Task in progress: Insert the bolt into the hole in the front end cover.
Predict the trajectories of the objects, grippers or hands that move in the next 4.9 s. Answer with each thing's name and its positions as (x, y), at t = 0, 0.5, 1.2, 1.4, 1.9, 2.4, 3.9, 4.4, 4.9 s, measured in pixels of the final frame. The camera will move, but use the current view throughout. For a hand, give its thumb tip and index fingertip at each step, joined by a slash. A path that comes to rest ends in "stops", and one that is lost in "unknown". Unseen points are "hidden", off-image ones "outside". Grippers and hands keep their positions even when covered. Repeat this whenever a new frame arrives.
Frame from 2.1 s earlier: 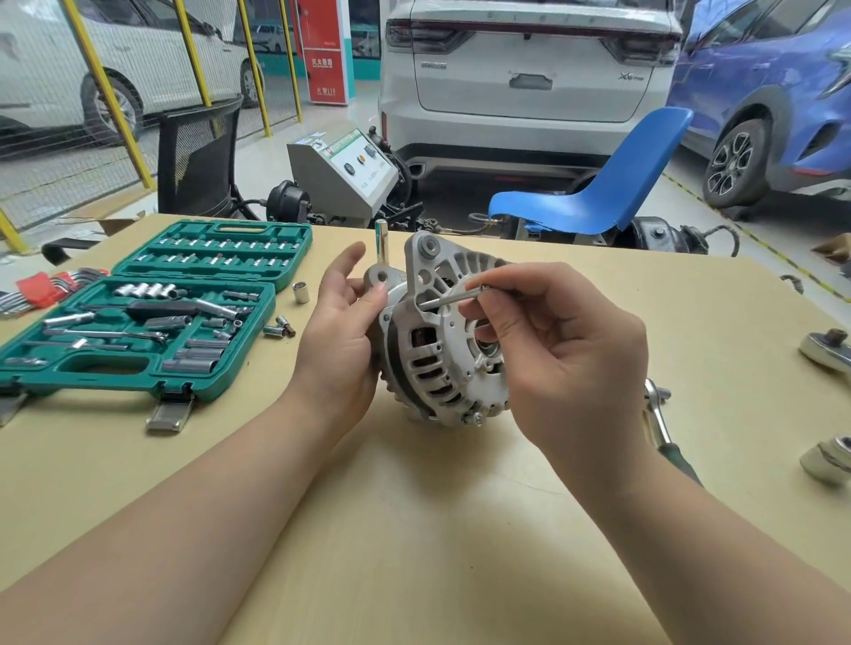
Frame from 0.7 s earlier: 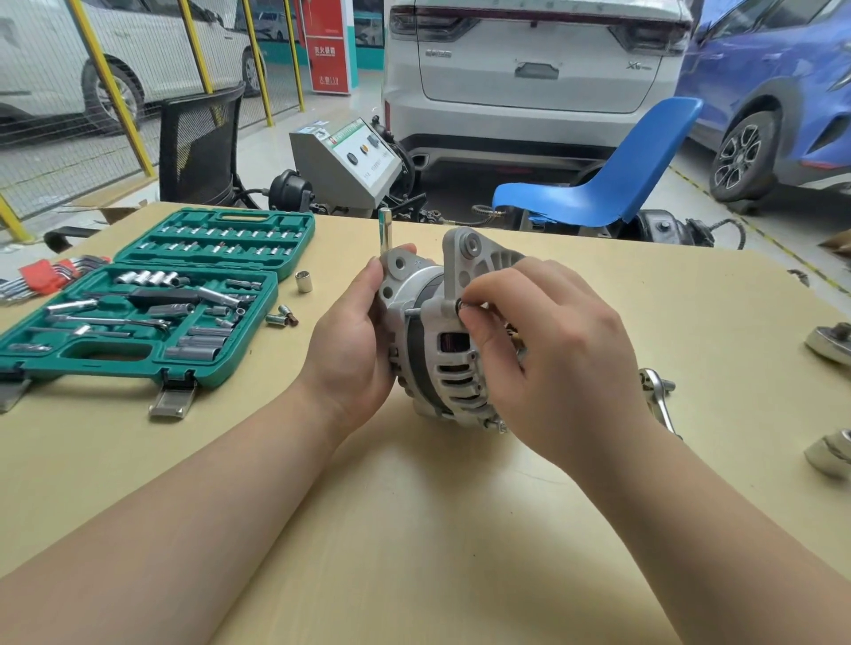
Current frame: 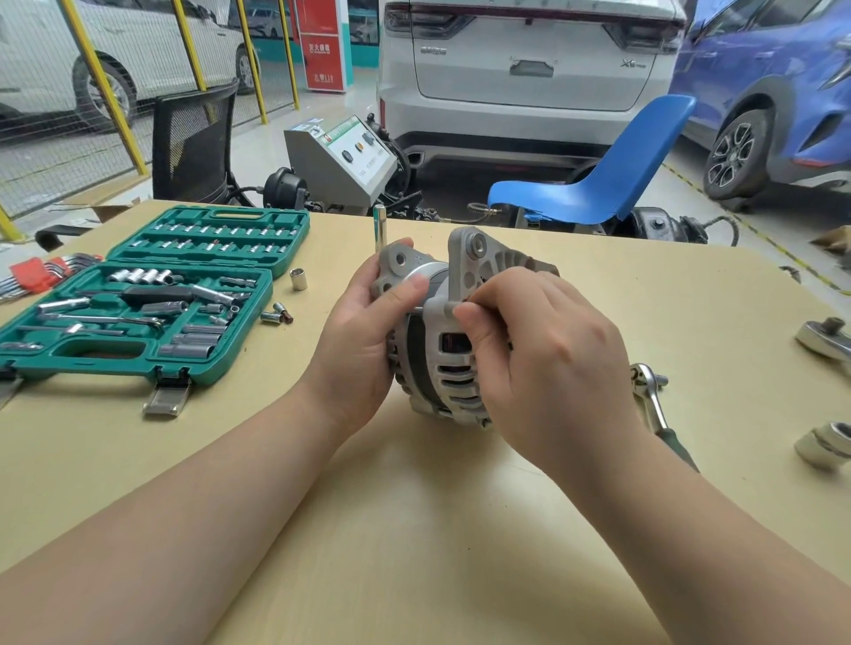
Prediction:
silver alternator: (436, 332) (435, 324) (454, 311) (446, 308) (440, 305) (442, 304) (441, 306) (438, 309) (432, 311)
long silver bolt: (452, 309) (451, 299) (421, 285) (398, 278) (388, 267) (391, 265) (391, 264) (388, 266) (378, 277)
long silver bolt: hidden hidden (552, 379) (552, 379) (548, 365) (557, 302) (522, 321) (522, 322) (518, 315)
left hand: (418, 274)/(426, 258) (417, 275)/(413, 260) (400, 282)/(402, 274) (395, 286)/(397, 275) (375, 266)/(413, 276) (383, 260)/(408, 266) (383, 261)/(412, 268) (381, 265)/(402, 268) (373, 258)/(388, 270)
right hand: (479, 296)/(496, 318) (477, 297)/(480, 303) (581, 344)/(592, 355) (566, 372)/(557, 358) (527, 358)/(526, 359) (595, 282)/(580, 287) (533, 320)/(530, 326) (539, 313)/(544, 323) (529, 312)/(550, 328)

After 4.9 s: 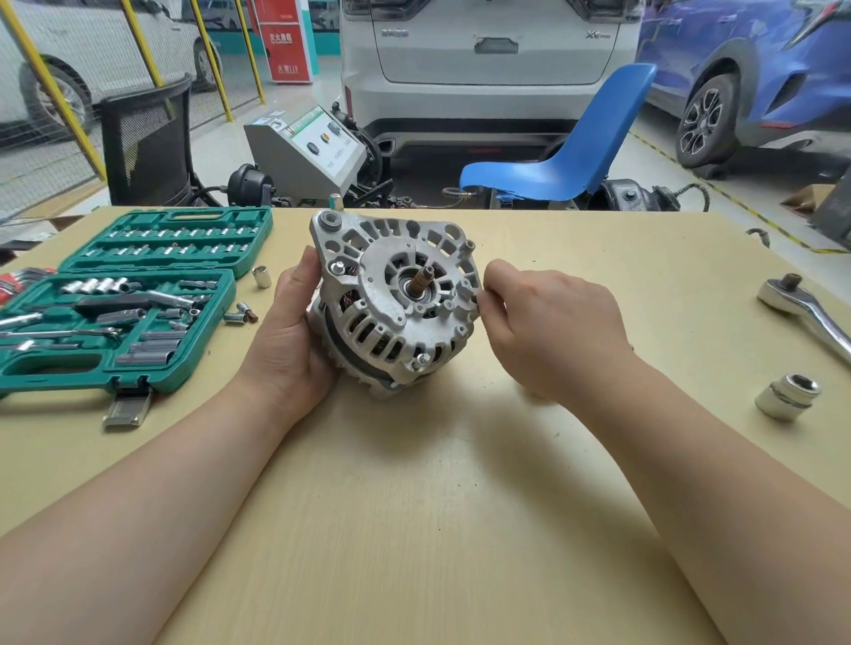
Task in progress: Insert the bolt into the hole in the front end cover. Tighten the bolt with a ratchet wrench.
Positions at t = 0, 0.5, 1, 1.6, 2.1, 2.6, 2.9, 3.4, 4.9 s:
silver alternator: (395, 298) (395, 300) (394, 300) (400, 293) (383, 297) (383, 304) (386, 306) (382, 308) (368, 305)
long silver bolt: (336, 267) (337, 267) (337, 268) (354, 253) hidden hidden hidden hidden hidden
green-handled ratchet wrench: (636, 414) (636, 414) (632, 402) (529, 309) (321, 191) (320, 213) (321, 212) (308, 213) (313, 208)
small silver socket: hidden (627, 350) hidden hidden (335, 233) (334, 241) (338, 242) (323, 245) (289, 246)
left hand: (326, 248)/(349, 260) (326, 241)/(359, 252) (324, 241)/(364, 250) (326, 253)/(350, 265) (319, 252)/(319, 229) (340, 264)/(339, 236) (342, 268)/(343, 244) (351, 255)/(352, 243) (341, 251)/(330, 219)
right hand: (489, 290)/(510, 305) (581, 236)/(596, 276) (599, 344)/(601, 345) (436, 253)/(450, 247) (356, 215)/(341, 197) (361, 229)/(350, 205) (362, 228)/(348, 203) (354, 230)/(340, 204) (320, 235)/(334, 248)

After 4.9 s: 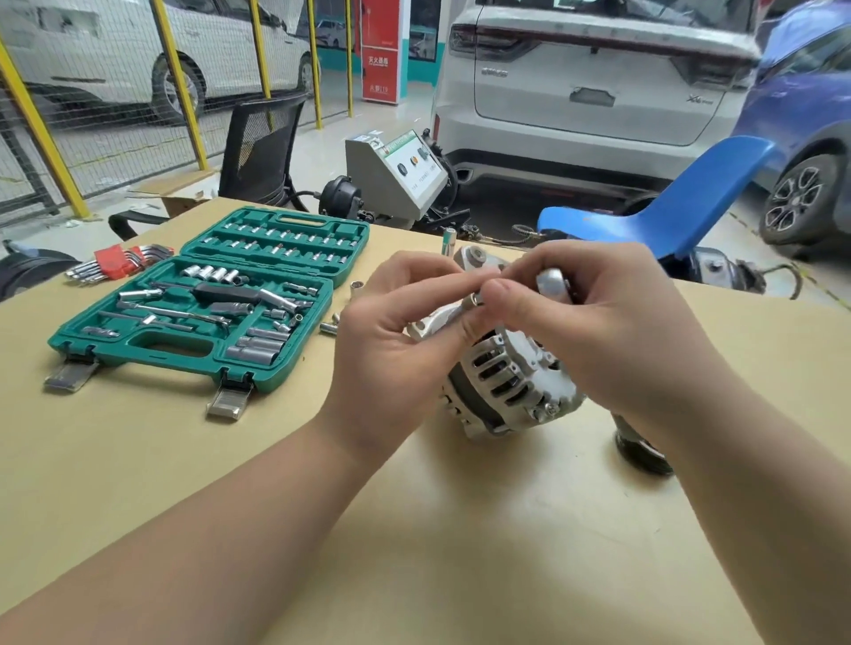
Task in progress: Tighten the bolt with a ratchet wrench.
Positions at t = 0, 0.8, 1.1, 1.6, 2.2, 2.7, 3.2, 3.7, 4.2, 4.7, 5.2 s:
silver alternator: (503, 359) (500, 355) (494, 359) (497, 358) (497, 359) (498, 357) (523, 344) (522, 346) (523, 345) (510, 341) (488, 351)
green-handled ratchet wrench: (556, 289) (533, 287) (522, 289) (530, 291) (529, 294) (540, 288) (661, 379) (634, 393) (597, 405) (613, 405) (613, 405)
small silver socket: (471, 301) (485, 294) hidden hidden hidden hidden (486, 292) (488, 291) (489, 290) (483, 294) (480, 298)
left hand: (489, 302)/(478, 266) (434, 319)/(460, 311) (434, 321)/(457, 318) (478, 321)/(461, 286) (493, 309)/(459, 250) (487, 314)/(465, 252) (494, 310)/(492, 290) (488, 308)/(492, 288) (491, 308)/(496, 287) (416, 273)/(437, 271) (440, 299)/(488, 312)
right hand: (483, 287)/(491, 301) (489, 296)/(479, 284) (469, 291)/(475, 289) (467, 280)/(505, 303) (471, 275)/(517, 305) (470, 266)/(507, 302) (597, 318)/(592, 297) (588, 347)/(571, 346) (591, 361)/(584, 360) (622, 246)/(595, 233) (506, 291)/(491, 282)

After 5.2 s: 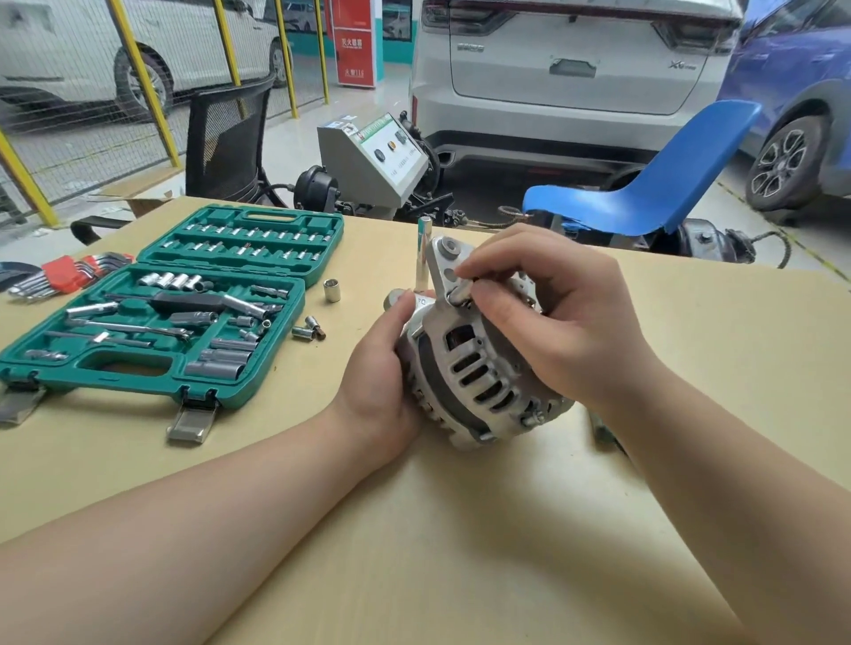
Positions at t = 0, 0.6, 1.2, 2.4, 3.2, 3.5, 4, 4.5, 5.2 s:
left hand: (416, 295)/(471, 306) (439, 297)/(476, 304) (433, 287)/(477, 297) (433, 317)/(466, 306) stops
right hand: (484, 284)/(467, 275) (478, 285)/(471, 280) (470, 280)/(482, 287) (476, 287)/(479, 283) (460, 282)/(486, 300) (472, 290)/(470, 284) (463, 291)/(479, 296) (459, 283)/(477, 286) (472, 286)/(469, 285)

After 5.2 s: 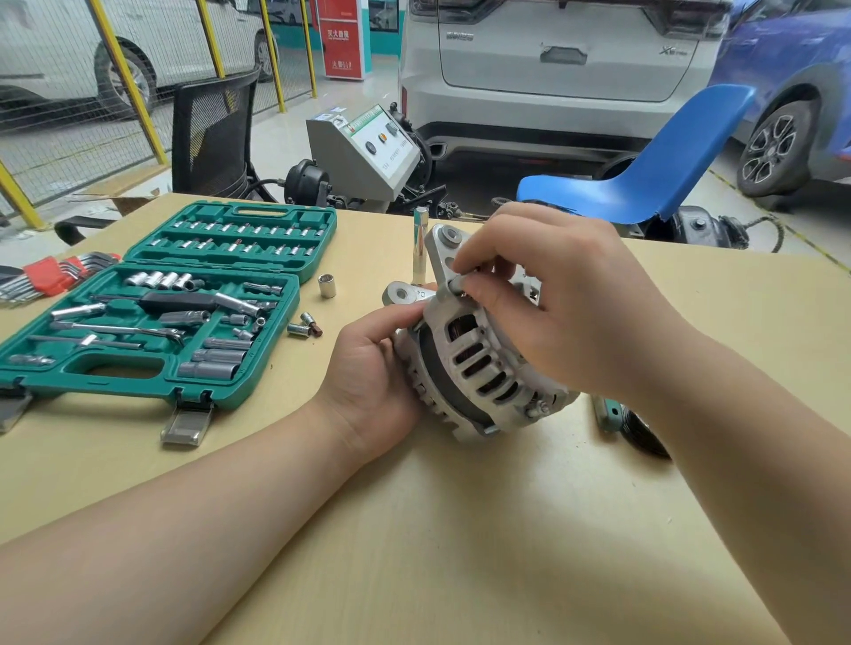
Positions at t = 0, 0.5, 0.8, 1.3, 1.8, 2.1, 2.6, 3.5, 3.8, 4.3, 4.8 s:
left hand: (433, 310)/(460, 300) (434, 309)/(463, 300) (434, 307)/(464, 294) (435, 305)/(466, 297) (429, 296)/(468, 293) (430, 295)/(469, 295) (430, 296)/(471, 294) (428, 297)/(472, 297) (429, 298)/(470, 301) (424, 296)/(458, 297) (427, 315)/(461, 295)
right hand: (473, 276)/(470, 275) (445, 288)/(461, 271) (452, 272)/(476, 285) (467, 279)/(473, 279) (474, 288)/(464, 274) (458, 271)/(484, 273) (421, 285)/(471, 266) (452, 278)/(477, 270) (447, 259)/(497, 292) (467, 254)/(482, 268) (479, 272)/(458, 268)

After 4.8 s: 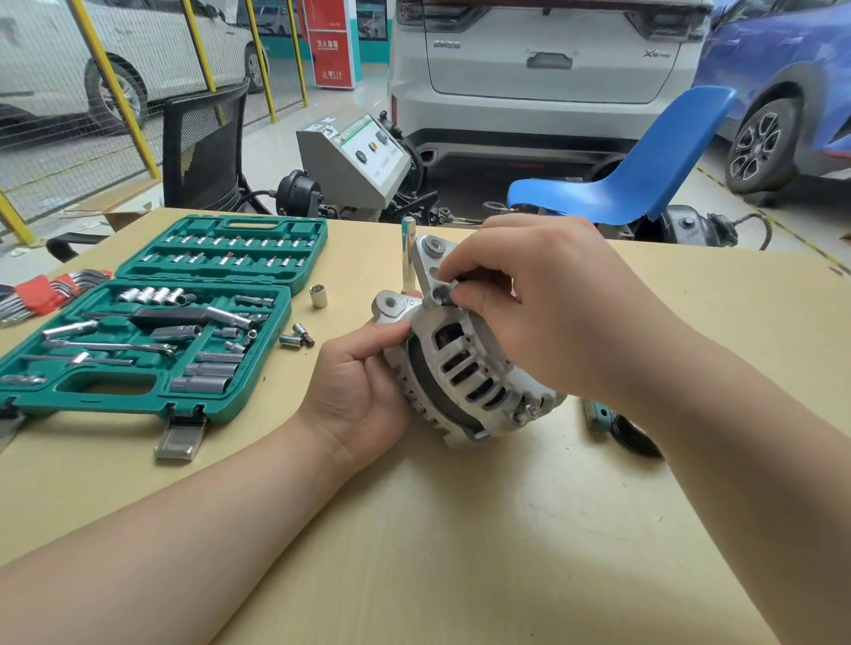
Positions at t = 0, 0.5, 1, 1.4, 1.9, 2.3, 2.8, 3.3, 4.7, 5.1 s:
silver alternator: (460, 348) (455, 349) (454, 352) (456, 349) (451, 351) (457, 350) (440, 354) (452, 350) stops
left hand: (415, 324)/(448, 302) (414, 325)/(450, 303) (415, 320)/(448, 301) (418, 319)/(452, 305) (416, 320)/(451, 301) (420, 318)/(454, 304) (400, 314)/(445, 309) (414, 318)/(451, 305) (411, 318)/(453, 303) (407, 314)/(451, 304)
right hand: (462, 280)/(442, 277) (454, 281)/(449, 283) (427, 280)/(464, 279) (467, 291)/(466, 291) (435, 272)/(476, 290) (464, 285)/(461, 286) (459, 304)/(456, 294) (435, 283)/(453, 276) (462, 287)/(462, 291) (468, 297)/(466, 294)

